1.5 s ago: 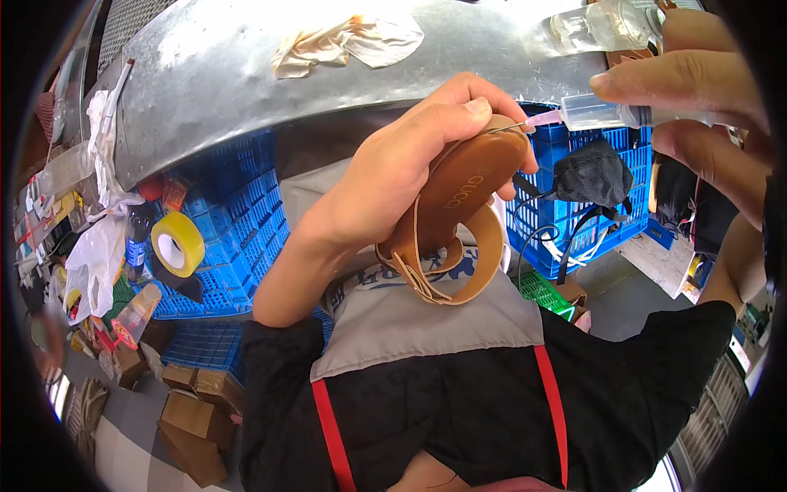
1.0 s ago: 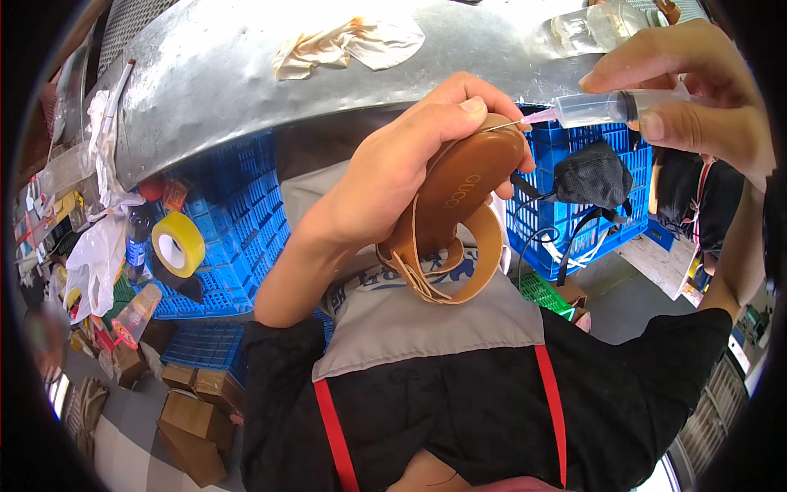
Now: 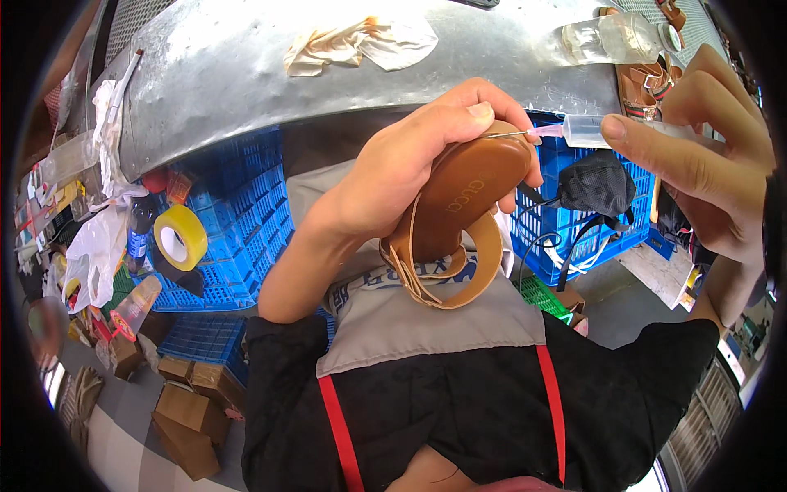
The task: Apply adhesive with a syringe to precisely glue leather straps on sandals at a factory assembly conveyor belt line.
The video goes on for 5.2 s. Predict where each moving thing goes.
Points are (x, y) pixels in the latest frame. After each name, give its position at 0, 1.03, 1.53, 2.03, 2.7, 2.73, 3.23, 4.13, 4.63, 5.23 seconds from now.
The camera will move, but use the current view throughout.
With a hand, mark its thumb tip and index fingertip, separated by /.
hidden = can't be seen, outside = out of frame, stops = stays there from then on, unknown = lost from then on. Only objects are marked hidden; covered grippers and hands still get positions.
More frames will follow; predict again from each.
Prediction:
brown leather sandal: (457, 212) (461, 212) (458, 209) (459, 205) (459, 203) (459, 203) (456, 196) (462, 206) (462, 205) (455, 203)
left hand: (477, 103)/(527, 129) (483, 107)/(528, 135) (481, 102)/(525, 131) (479, 96)/(526, 127) (475, 95)/(522, 124) (475, 95)/(521, 123) (473, 91)/(515, 115) (485, 99)/(528, 131) (486, 98)/(529, 128) (479, 127)/(531, 121)
right hand: (653, 169)/(607, 130) (640, 172)/(599, 136) (646, 164)/(599, 132) (661, 156)/(611, 124) (664, 165)/(618, 115) (664, 166)/(619, 113) (656, 156)/(622, 101) (650, 154)/(619, 112) (634, 146)/(599, 102) (636, 208)/(596, 130)

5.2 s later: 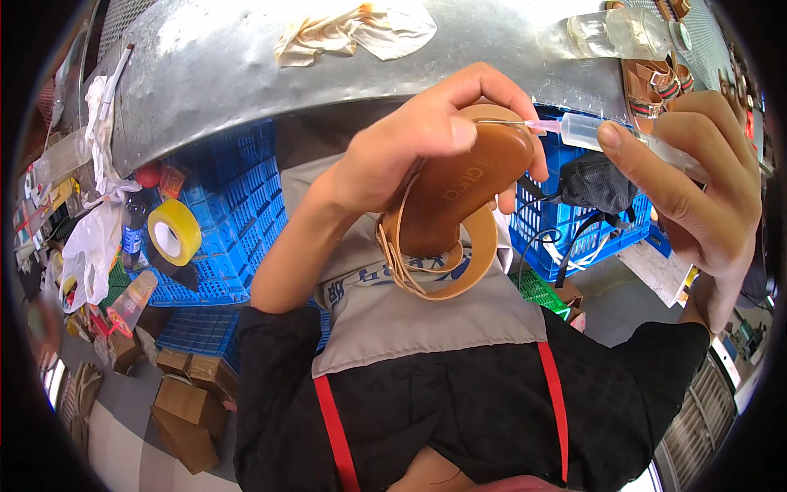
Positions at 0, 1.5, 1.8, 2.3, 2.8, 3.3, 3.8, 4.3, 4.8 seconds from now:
clear syringe with pink needle hub: (603, 135) (604, 144) (635, 142) (604, 134) stops
left hand: (479, 121)/(535, 115) (519, 196)/(542, 133) (511, 189)/(527, 121) (515, 195)/(532, 123) (515, 192)/(530, 124) (513, 191)/(530, 121) (517, 189)/(532, 124) (517, 189)/(529, 121) (502, 176)/(527, 109)
right hand: (643, 212)/(605, 129) (650, 195)/(616, 141) (670, 231)/(639, 145) (644, 179)/(610, 123) (656, 191)/(613, 127) (659, 183)/(613, 124) (656, 192)/(610, 125) (655, 197)/(615, 129) (644, 184)/(614, 126)

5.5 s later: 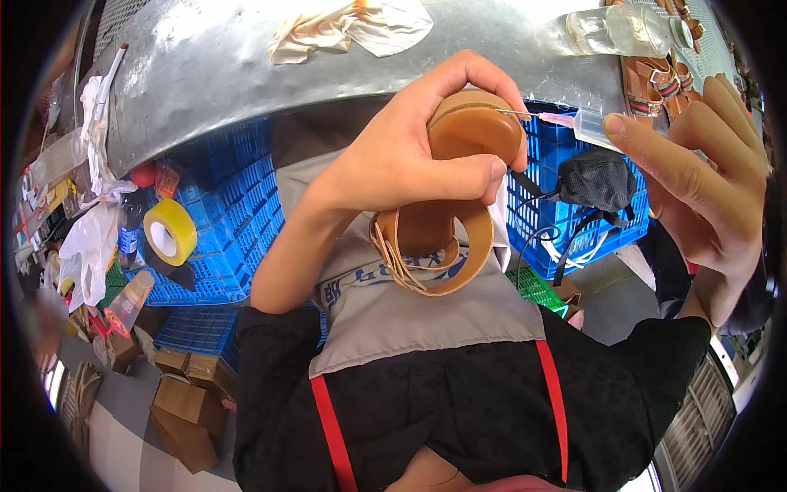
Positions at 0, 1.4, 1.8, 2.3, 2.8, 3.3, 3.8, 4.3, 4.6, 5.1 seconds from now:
brown leather sandal: (440, 204) (376, 212) (388, 225) (369, 206) (360, 198) (371, 182) (356, 192) (354, 211) (356, 199) (356, 206)
clear syringe with pink needle hub: (605, 130) (503, 97) (530, 127) (473, 98) (414, 50) (454, 45) (453, 51) (450, 77) (449, 71) (434, 63)
left hand: (501, 170)/(516, 106) (326, 121)/(382, 120) (353, 138)/(382, 142) (337, 117)/(365, 117) (316, 134)/(303, 98) (342, 110)/(322, 87) (329, 121)/(306, 98) (328, 129)/(309, 106) (332, 125)/(317, 99) (305, 96)/(335, 60)
right hand: (646, 177)/(613, 120) (480, 141)/(496, 96) (430, 177)/(421, 119) (411, 130)/(394, 102) (371, 87)/(347, 64) (393, 72)/(370, 45) (378, 96)/(347, 56) (378, 109)/(353, 68) (383, 107)/(360, 75) (370, 109)/(336, 76)

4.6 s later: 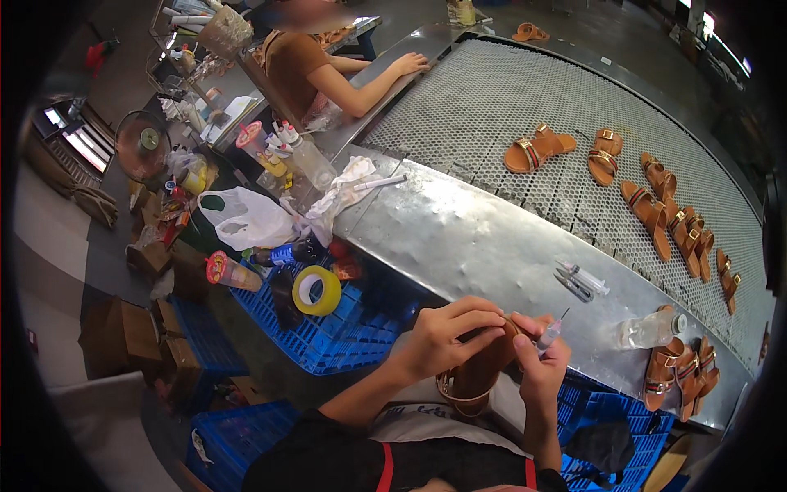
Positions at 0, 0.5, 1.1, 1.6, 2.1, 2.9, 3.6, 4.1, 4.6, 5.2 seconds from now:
brown leather sandal: (477, 369) (476, 371) (489, 366) (484, 345) (439, 381) (408, 411) stops
clear syringe with pink needle hub: (547, 337) (544, 331) (553, 317) (561, 342) (545, 352) (498, 435) stops
left hand: (492, 333)/(498, 319) (495, 315)/(511, 308) (503, 308)/(526, 342) (434, 324)/(460, 282) (481, 336)/(505, 341) (440, 420)/(471, 412) (444, 417)/(470, 409) (444, 423)/(469, 415) stops
right hand: (515, 339)/(514, 320) (511, 336)/(508, 315) (534, 328)/(520, 308) (536, 349)/(528, 334) (541, 371)/(539, 343) (504, 455)/(496, 425) (506, 456)/(500, 426) (513, 456)/(502, 425) stops

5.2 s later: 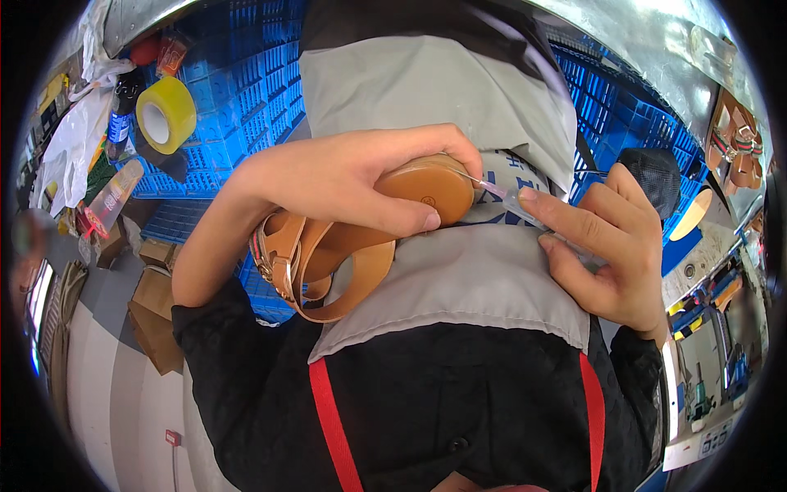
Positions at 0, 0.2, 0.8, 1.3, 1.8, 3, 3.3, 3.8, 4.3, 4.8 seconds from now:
clear syringe with pink needle hub: (529, 209) (530, 212) (536, 223) (534, 227) (531, 223) (520, 211) stops
left hand: (432, 224)/(475, 185) (433, 226)/(477, 187) (422, 234)/(473, 190) (423, 231)/(472, 187) (427, 228)/(479, 181) (422, 221)/(470, 176) (422, 220)/(469, 175) (423, 217)/(470, 172) (417, 216)/(468, 169) (415, 215)/(466, 167)
right hand: (566, 244)/(533, 197) (566, 247)/(534, 200) (580, 263)/(546, 213) (575, 268)/(544, 217) (571, 260)/(537, 214) (560, 251)/(524, 205) (568, 250)/(528, 209) (560, 257)/(529, 206) (570, 249)/(530, 207) (563, 253)/(528, 206)

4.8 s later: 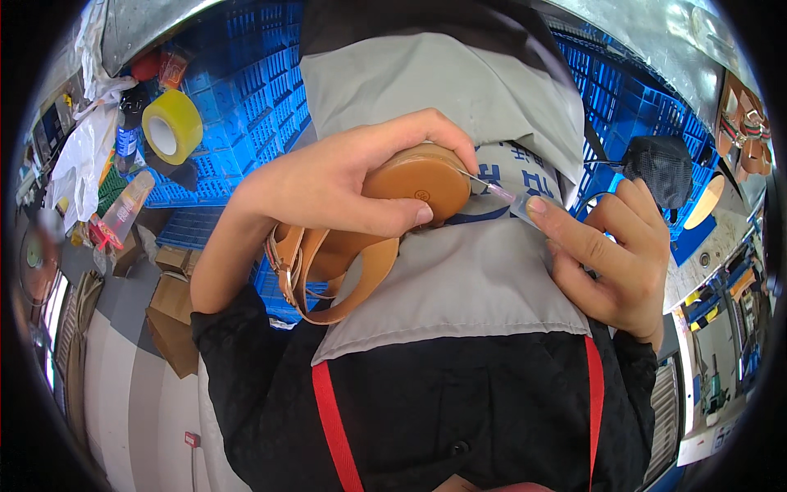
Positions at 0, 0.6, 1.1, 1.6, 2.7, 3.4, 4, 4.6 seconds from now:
brown leather sandal: (360, 234) (294, 89) (448, 36) (518, 85) (513, 80) (511, 78) (499, 69) (463, 82)
clear syringe with pink needle hub: (529, 210) (625, 52) outside outside outside outside outside outside
left hand: (421, 216)/(469, 166) (334, 38)/outside outside outside outside outside outside outside
right hand: (573, 249)/(534, 203) (617, 91)/(636, 30) unknown

